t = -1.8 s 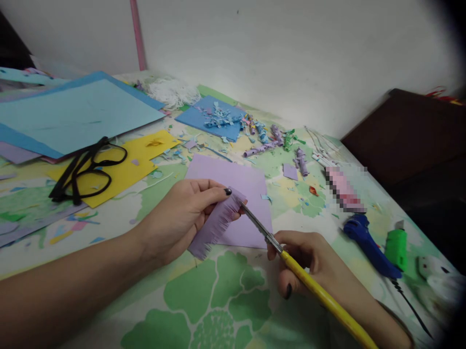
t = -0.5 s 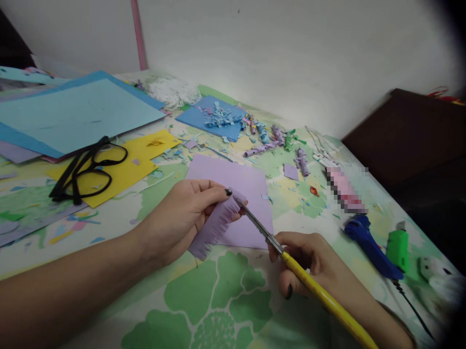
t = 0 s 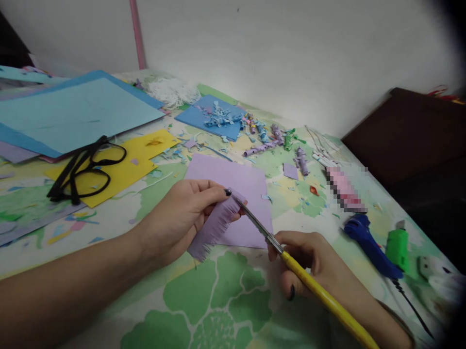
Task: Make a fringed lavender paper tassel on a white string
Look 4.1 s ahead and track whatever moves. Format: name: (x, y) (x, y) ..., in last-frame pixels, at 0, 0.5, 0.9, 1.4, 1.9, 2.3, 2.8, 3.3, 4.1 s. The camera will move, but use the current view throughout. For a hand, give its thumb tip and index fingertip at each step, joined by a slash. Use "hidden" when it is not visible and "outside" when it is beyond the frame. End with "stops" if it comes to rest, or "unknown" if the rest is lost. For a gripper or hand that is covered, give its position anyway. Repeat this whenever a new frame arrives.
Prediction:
right hand: (266, 289)/(280, 275) (266, 285)/(282, 277) (265, 285)/(283, 277) (266, 284)/(283, 279) (271, 293)/(290, 280) (283, 288)/(295, 278) (281, 300)/(294, 280) (268, 288)/(292, 277) (268, 288)/(290, 277)

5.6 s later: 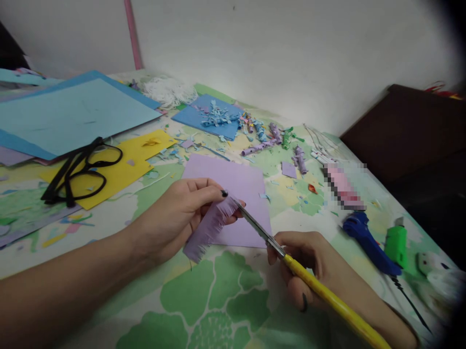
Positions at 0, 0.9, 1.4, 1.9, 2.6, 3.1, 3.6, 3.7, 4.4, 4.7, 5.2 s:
right hand: (271, 299)/(291, 283) (295, 305)/(286, 277) (275, 302)/(283, 276) (266, 290)/(289, 278) (258, 294)/(277, 276) (258, 296)/(284, 277) (268, 295)/(292, 278) (273, 298)/(292, 279) (278, 299)/(293, 279) (273, 300)/(297, 279) (278, 299)/(299, 277)

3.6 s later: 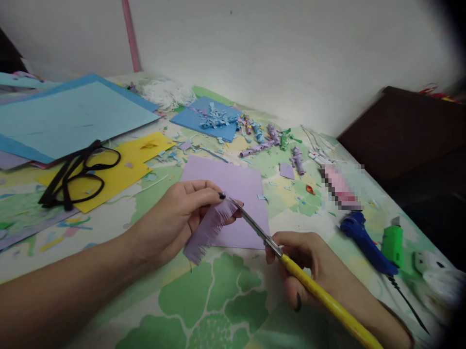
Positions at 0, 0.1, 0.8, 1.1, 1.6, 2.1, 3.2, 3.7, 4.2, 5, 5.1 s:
right hand: (265, 296)/(290, 279) (270, 299)/(290, 280) (275, 300)/(290, 280) (270, 301)/(294, 280) (275, 300)/(297, 278) (262, 294)/(293, 281) (260, 293)/(286, 279) (284, 301)/(295, 276) (265, 299)/(290, 278) (266, 297)/(287, 276) (263, 293)/(287, 276)

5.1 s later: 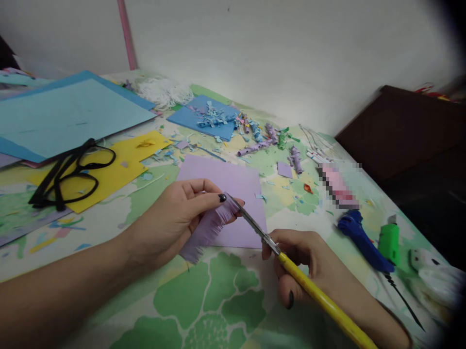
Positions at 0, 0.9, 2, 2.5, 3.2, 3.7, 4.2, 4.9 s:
left hand: (231, 196)/(224, 202) (229, 198)/(221, 202) (227, 190)/(215, 196) (230, 195)/(219, 199) (229, 197)/(221, 201) (228, 198)/(220, 202) (227, 198)/(220, 202) (225, 192)/(222, 199)
right hand: (259, 293)/(284, 275) (258, 291)/(278, 277) (277, 298)/(280, 274) (260, 295)/(279, 274) (260, 288)/(275, 273) (256, 290)/(273, 272) (259, 291)/(280, 274) (266, 292)/(282, 275)

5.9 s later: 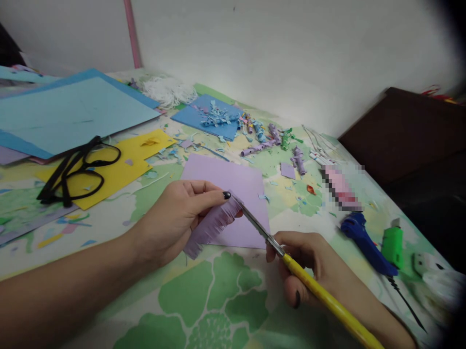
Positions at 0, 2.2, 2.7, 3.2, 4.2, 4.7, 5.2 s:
scissors with yellow and red handles: (291, 263) (310, 230) stops
fringed lavender paper strip: hidden (225, 213) (228, 228) stops
small lavender paper scrap: (186, 143) (186, 143) (186, 143) (186, 143) (186, 143) (186, 143) (198, 148)
left hand: (233, 196)/(229, 203) (222, 214)/(234, 201) (224, 189)/(224, 189) (39, 252)/(56, 236) (175, 249)/(178, 255) (155, 227)/(158, 236) (199, 142)/(197, 135)

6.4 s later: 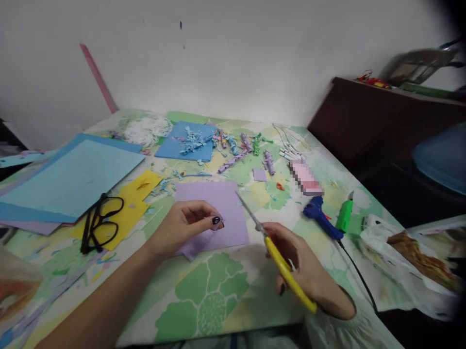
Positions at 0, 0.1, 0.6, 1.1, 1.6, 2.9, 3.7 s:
scissors with yellow and red handles: (269, 244) (264, 249) (253, 247) stops
right hand: (263, 281)/(262, 233) (250, 279)/(255, 244) (238, 267)/(245, 235) (244, 261)/(245, 233) (238, 269)/(244, 233) (243, 259)/(245, 233) (243, 259)/(244, 240)

